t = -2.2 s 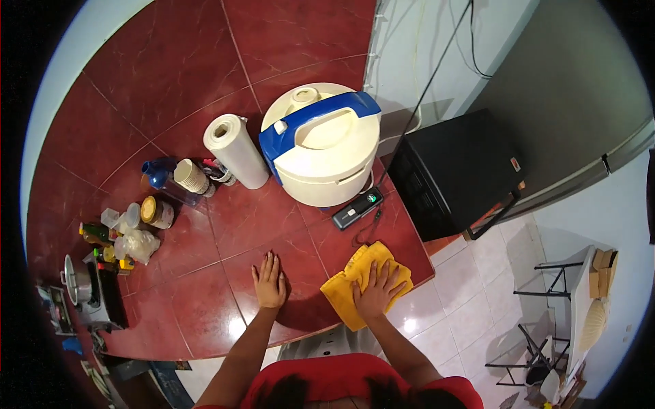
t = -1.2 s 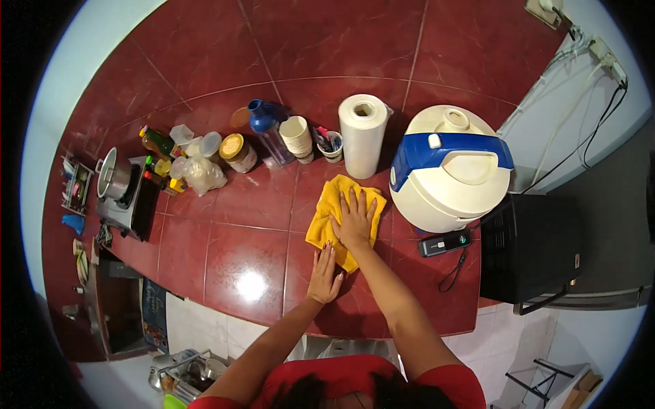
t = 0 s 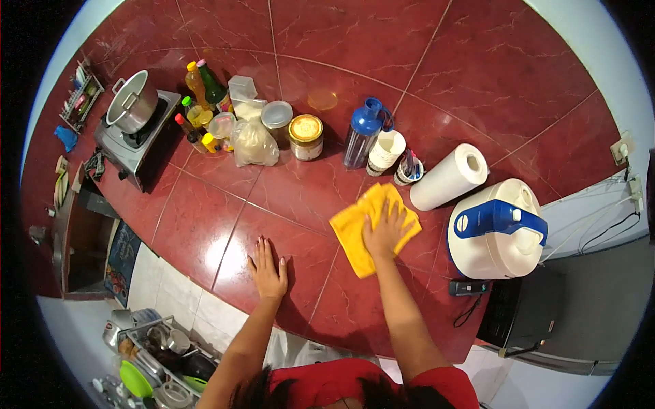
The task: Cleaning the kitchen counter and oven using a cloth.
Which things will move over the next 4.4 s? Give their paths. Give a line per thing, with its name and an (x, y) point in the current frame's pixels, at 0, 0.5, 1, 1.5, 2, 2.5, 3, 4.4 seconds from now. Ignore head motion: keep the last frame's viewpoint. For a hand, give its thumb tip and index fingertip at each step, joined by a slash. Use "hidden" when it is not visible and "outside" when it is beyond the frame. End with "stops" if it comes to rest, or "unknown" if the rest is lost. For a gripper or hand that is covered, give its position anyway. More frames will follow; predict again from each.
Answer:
yellow cloth: (374, 226) (349, 229) (382, 272) (355, 323) (444, 339) (457, 321) (446, 344) (249, 350)
right hand: (366, 219)/(387, 201) (342, 225)/(355, 202) (374, 265)/(399, 254) (343, 324)/(362, 307) (444, 334)/(465, 329) (469, 316)/(476, 319) (458, 343)/(470, 344) (282, 351)/(295, 326)

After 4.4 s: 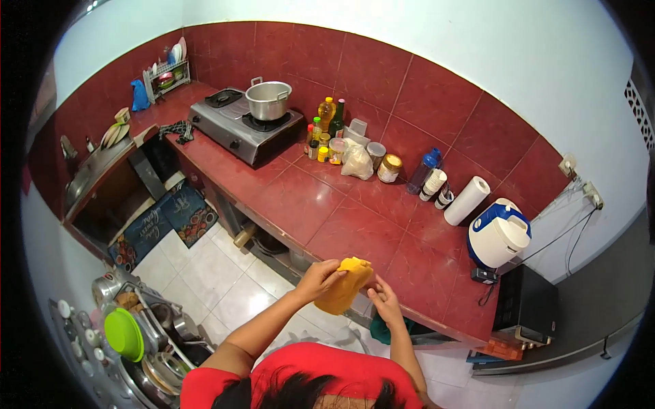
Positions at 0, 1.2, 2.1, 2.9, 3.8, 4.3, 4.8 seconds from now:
yellow cloth: (343, 285) (413, 266) (417, 256) (414, 279) (414, 278) (415, 257) (415, 248)
left hand: (343, 272)/(342, 270) (377, 264)/(379, 250) (353, 218)/(355, 210) (359, 219)/(358, 206) stops
right hand: (367, 291)/(376, 277) (441, 274)/(446, 262) (419, 241)/(430, 238) (406, 271)/(417, 257) (403, 264)/(420, 256) (415, 241)/(430, 239) (405, 231)/(421, 228)

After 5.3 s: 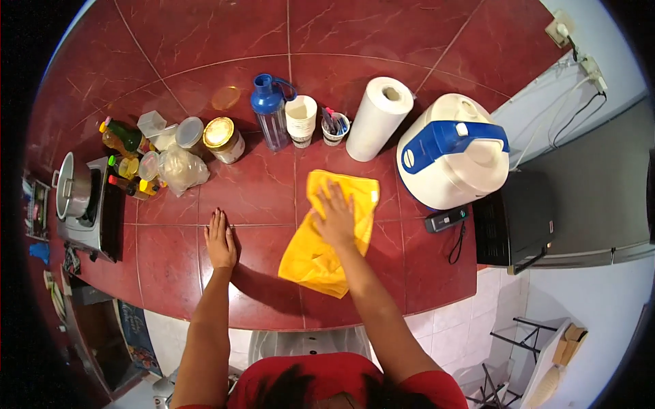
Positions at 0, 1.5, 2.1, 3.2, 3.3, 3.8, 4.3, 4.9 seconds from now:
yellow cloth: (330, 235) (356, 295) (448, 286) (351, 331) (348, 345) (366, 361) (357, 361) (276, 350)
left hand: (229, 229)/(222, 212) (230, 229)/(223, 212) (337, 255)/(337, 233) (331, 252)/(332, 231) (330, 261)/(332, 244) (330, 339)/(361, 308) (335, 368)/(336, 357) (272, 373)/(272, 354)
right hand: (315, 213)/(321, 190) (341, 284)/(350, 266) (458, 270)/(472, 263) (362, 333)/(369, 322) (364, 342)/(366, 331) (386, 389)/(385, 367) (398, 350)/(389, 331) (321, 332)/(295, 327)

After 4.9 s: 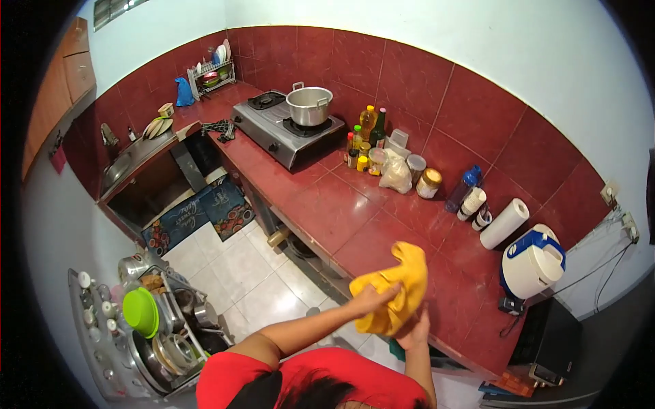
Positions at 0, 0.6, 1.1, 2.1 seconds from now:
yellow cloth: (394, 291) (394, 266) (338, 206) (316, 214)
left hand: (399, 289)/(402, 283) (347, 236)/(356, 236) (300, 232)/(305, 233) (276, 158)/(282, 159)
right hand: (426, 303)/(405, 295) (398, 266)/(417, 250) (322, 212)/(334, 192) (305, 226)/(315, 206)

